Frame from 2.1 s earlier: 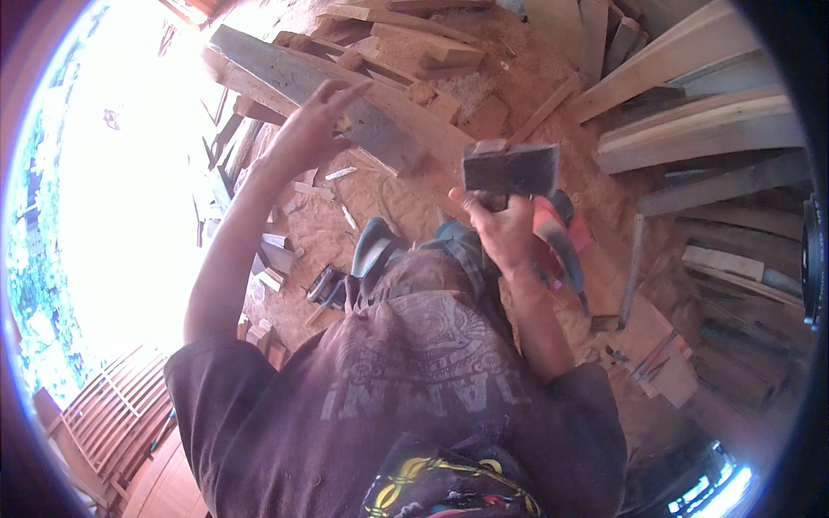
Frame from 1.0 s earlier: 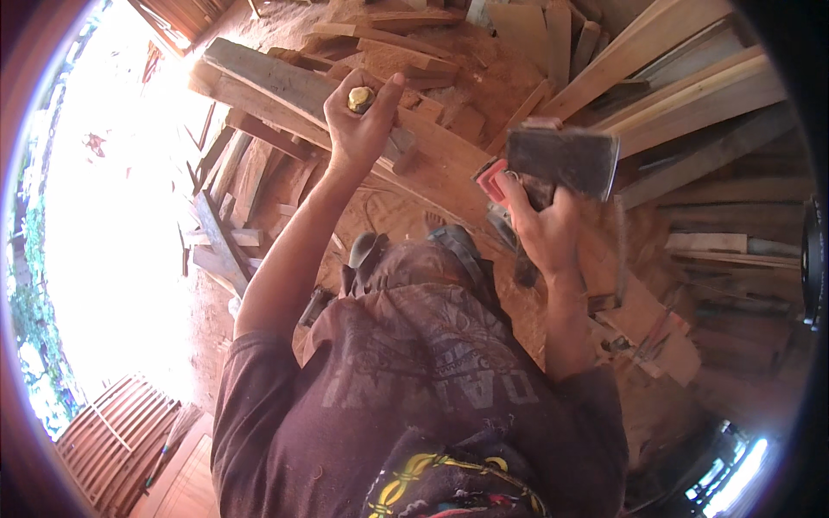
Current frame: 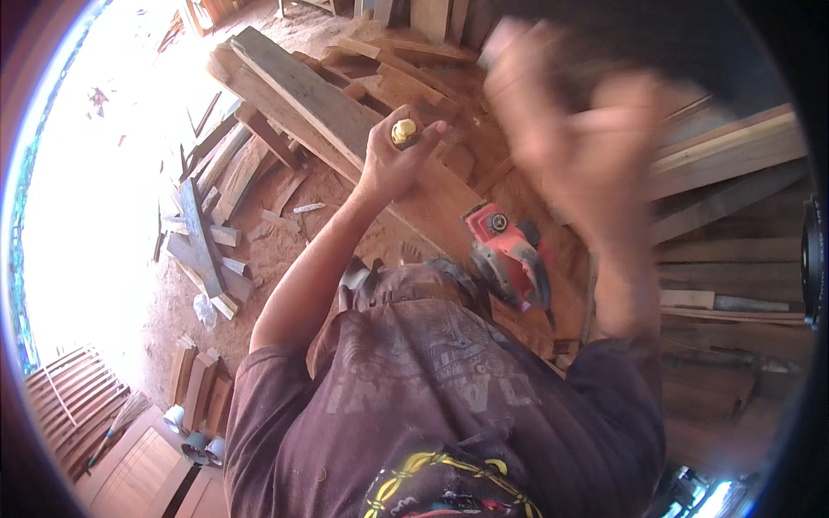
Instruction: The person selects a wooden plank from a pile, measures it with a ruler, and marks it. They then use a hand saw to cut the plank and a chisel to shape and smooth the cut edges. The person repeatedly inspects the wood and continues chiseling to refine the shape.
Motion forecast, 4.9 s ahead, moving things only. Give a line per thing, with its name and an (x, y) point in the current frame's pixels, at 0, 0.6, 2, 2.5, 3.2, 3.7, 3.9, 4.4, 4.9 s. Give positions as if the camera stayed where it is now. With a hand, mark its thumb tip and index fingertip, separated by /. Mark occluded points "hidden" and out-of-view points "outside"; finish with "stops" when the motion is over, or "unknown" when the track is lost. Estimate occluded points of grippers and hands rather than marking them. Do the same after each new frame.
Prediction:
heavy block-headed hammer: (635, 58) (660, 81) (442, 210) hidden hidden hidden hidden hidden hidden
yellow-and-black handled chisel: (404, 133) (410, 131) (389, 176) (420, 226) (234, 193) (231, 196) (234, 189) (224, 190) (208, 191)
weathered square wooden beam: (321, 104) (321, 104) (317, 106) (375, 130) (287, 160) (261, 182) (262, 180) (254, 175) (233, 179)
left hand: (447, 128)/(427, 135) (453, 125)/(428, 139) (376, 197)/(403, 156) (460, 232)/(477, 166) (261, 199)/(237, 154) (247, 208)/(238, 170) (246, 204)/(241, 163) (233, 185)/(233, 170) (213, 174)/(215, 176)
right hand: (478, 91)/(505, 97) outside/(594, 12) (428, 243)/(448, 222) (563, 174)/(503, 162) (288, 156)/(310, 159) (244, 191)/(277, 163) (248, 189)/(278, 166) (246, 183)/(270, 168) (223, 193)/(249, 177)

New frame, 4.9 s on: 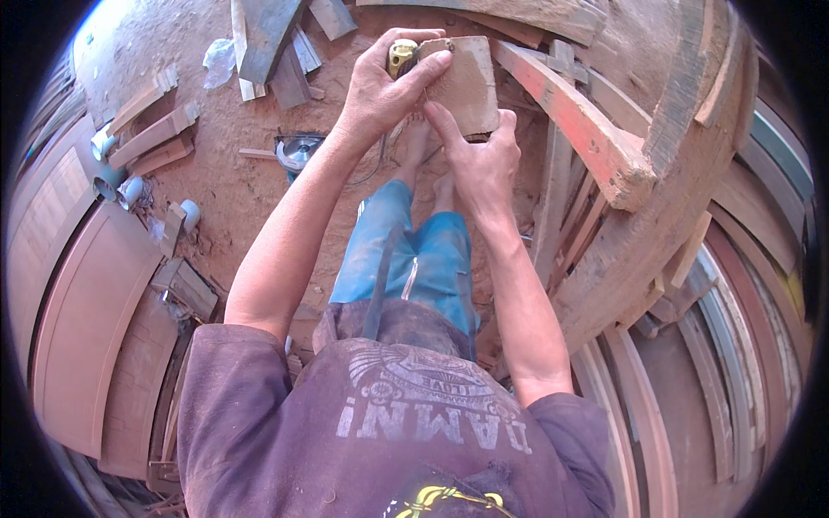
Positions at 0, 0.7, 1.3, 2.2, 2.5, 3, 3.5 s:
heavy block-headed hammer: hidden hidden hidden (513, 379) (517, 363) (518, 366) (617, 398)
yellow-and-black handled chisel: (400, 58) (416, 69) (516, 104) (494, 78) (497, 69) (506, 65) (720, 135)
weathered square wooden beam: (460, 88) (476, 97) (551, 137) (547, 124) (546, 118) (559, 129) (649, 266)
left hand: (450, 58)/(440, 39) (459, 61)/(454, 46) (554, 131)/(549, 82) (544, 105)/(502, 78) (540, 98)/(501, 73) (551, 89)/(509, 71) (750, 188)/(726, 165)
right hand: (427, 113)/(479, 118) (441, 116)/(488, 112) (519, 154)/(538, 141) (549, 353)/(565, 352) (510, 354)/(528, 359) (500, 363)/(498, 364) (587, 370)/(585, 369)

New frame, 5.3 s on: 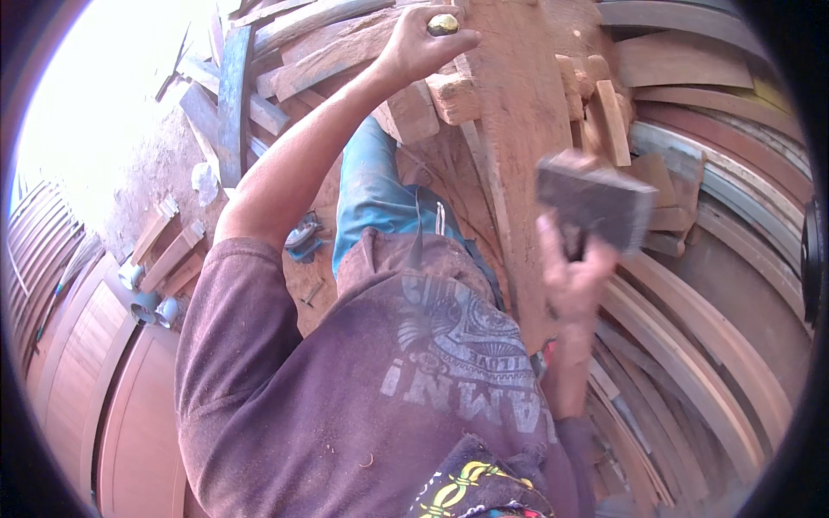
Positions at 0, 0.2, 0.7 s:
heavy block-headed hammer: (591, 210) (710, 171) (522, 115)
yellow-and-black handled chisel: (440, 28) (451, 37) (448, 52)
left hand: (478, 29)/(474, 31) (487, 49)/(476, 45) (481, 69)/(451, 69)
right hand: (553, 218)/(563, 212) (661, 91)/(668, 76) (476, 135)/(491, 133)

